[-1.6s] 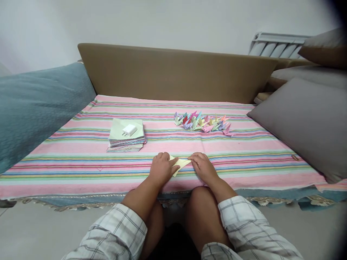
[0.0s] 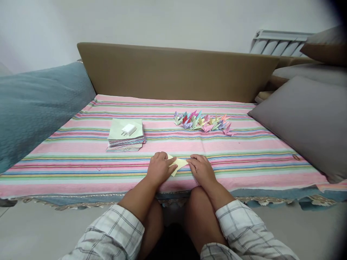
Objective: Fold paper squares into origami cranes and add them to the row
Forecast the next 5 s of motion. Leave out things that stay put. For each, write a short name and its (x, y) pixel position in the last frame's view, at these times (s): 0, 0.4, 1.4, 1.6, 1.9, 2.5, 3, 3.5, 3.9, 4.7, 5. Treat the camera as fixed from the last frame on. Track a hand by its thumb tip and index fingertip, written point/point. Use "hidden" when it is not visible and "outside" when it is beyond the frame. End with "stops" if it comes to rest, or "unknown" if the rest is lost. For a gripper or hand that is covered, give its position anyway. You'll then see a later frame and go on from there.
pale yellow origami paper: (178, 164) (173, 164) (170, 165) stops
left hand: (176, 165)/(176, 158) (176, 167)/(175, 161) (164, 169)/(163, 168) (164, 170)/(162, 168) (165, 166)/(160, 166) (163, 166)/(167, 164) (162, 166)/(167, 165) (160, 166)/(164, 163) (164, 165)/(164, 163) (162, 165)/(165, 166) (160, 166)/(163, 167)
right hand: (191, 162)/(186, 160) (176, 176)/(173, 159) (176, 168)/(175, 169) (175, 168)/(175, 170) (175, 169)/(176, 170) (175, 168)/(171, 164) (176, 168)/(172, 163) (176, 168)/(171, 161) stops

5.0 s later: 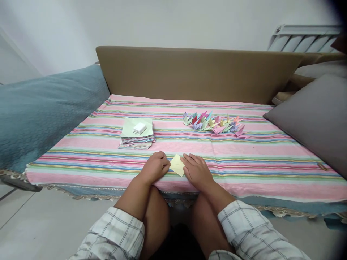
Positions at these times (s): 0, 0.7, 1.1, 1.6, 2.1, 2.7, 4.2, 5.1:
pale yellow origami paper: (177, 165) (178, 164) (177, 164) (178, 164) (178, 164) (180, 163) (184, 161) (181, 160)
left hand: (168, 165)/(171, 166) (178, 192)/(181, 172) (177, 189)/(181, 170) (177, 188)/(180, 169) (174, 187)/(173, 167) (179, 176)/(184, 165) (182, 188)/(189, 168) (182, 187)/(189, 169)
right hand: (184, 167)/(181, 158) (185, 167)/(181, 158) (184, 165)/(180, 159) (183, 165)/(181, 159) (184, 165)/(181, 159) (182, 165)/(181, 159) (193, 164)/(194, 154) (188, 173)/(186, 158)

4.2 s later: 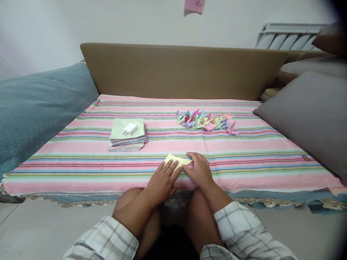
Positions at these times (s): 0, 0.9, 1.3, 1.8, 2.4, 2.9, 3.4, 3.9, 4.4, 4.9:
left hand: (176, 188)/(182, 168) (176, 188)/(182, 169) (177, 188)/(182, 169) (176, 186)/(181, 169) (177, 182)/(177, 155) (176, 183)/(174, 155) (172, 186)/(169, 160) (171, 192)/(173, 171) (169, 191)/(171, 170) (175, 191)/(179, 170)
right hand: (186, 164)/(187, 154) (182, 173)/(179, 158) (186, 171)/(188, 154) (178, 177)/(179, 158) (178, 175)/(180, 157) (178, 175)/(180, 157) (178, 177)/(179, 159) (178, 182)/(175, 166) (186, 179)/(185, 166) (190, 172)/(191, 162)

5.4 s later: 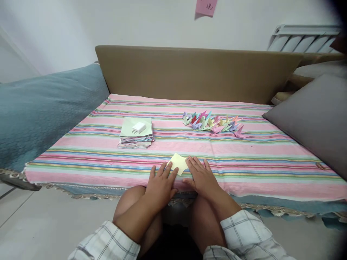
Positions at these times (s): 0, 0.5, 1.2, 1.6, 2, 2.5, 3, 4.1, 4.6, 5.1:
left hand: (176, 189)/(179, 169) (184, 187)/(186, 168) (170, 182)/(166, 164) (180, 180)/(183, 165) (177, 169)/(182, 164) (174, 160)/(173, 155) (160, 159)/(164, 157) (170, 164)/(171, 163) (171, 166)/(174, 164) (174, 165)/(176, 165)

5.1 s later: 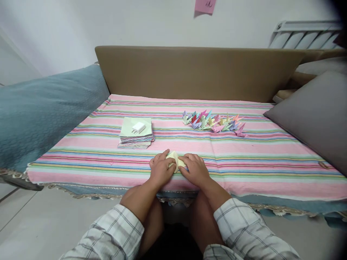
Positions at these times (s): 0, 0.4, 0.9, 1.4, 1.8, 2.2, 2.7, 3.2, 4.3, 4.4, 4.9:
left hand: (174, 165)/(176, 165) (177, 165)/(178, 163) (178, 172)/(177, 168) (179, 170)/(178, 163) (181, 174)/(179, 162) (182, 174)/(178, 157) (180, 170)/(179, 162) (180, 168)/(178, 161) (180, 167)/(178, 162) (180, 167)/(178, 162) (180, 172)/(179, 157)
right hand: (180, 167)/(178, 158) (181, 165)/(179, 158) (182, 165)/(178, 157) (181, 167)/(178, 157) (182, 166)/(178, 157) (181, 166)/(179, 158) (181, 167)/(179, 157) (183, 164)/(182, 163) (186, 164)/(185, 158) (185, 164)/(184, 160) (183, 165)/(182, 164)

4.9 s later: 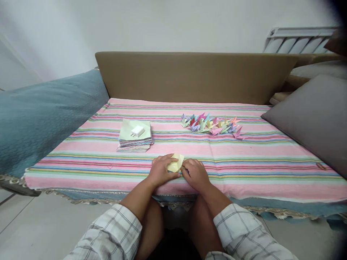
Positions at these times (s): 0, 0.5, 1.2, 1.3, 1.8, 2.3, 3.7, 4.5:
left hand: (179, 176)/(178, 160) (175, 165)/(175, 157) (171, 160)/(174, 154) (172, 159)/(175, 156) (175, 160)/(177, 157) (174, 157)/(175, 158) (178, 174)/(176, 171) (179, 170)/(180, 156)

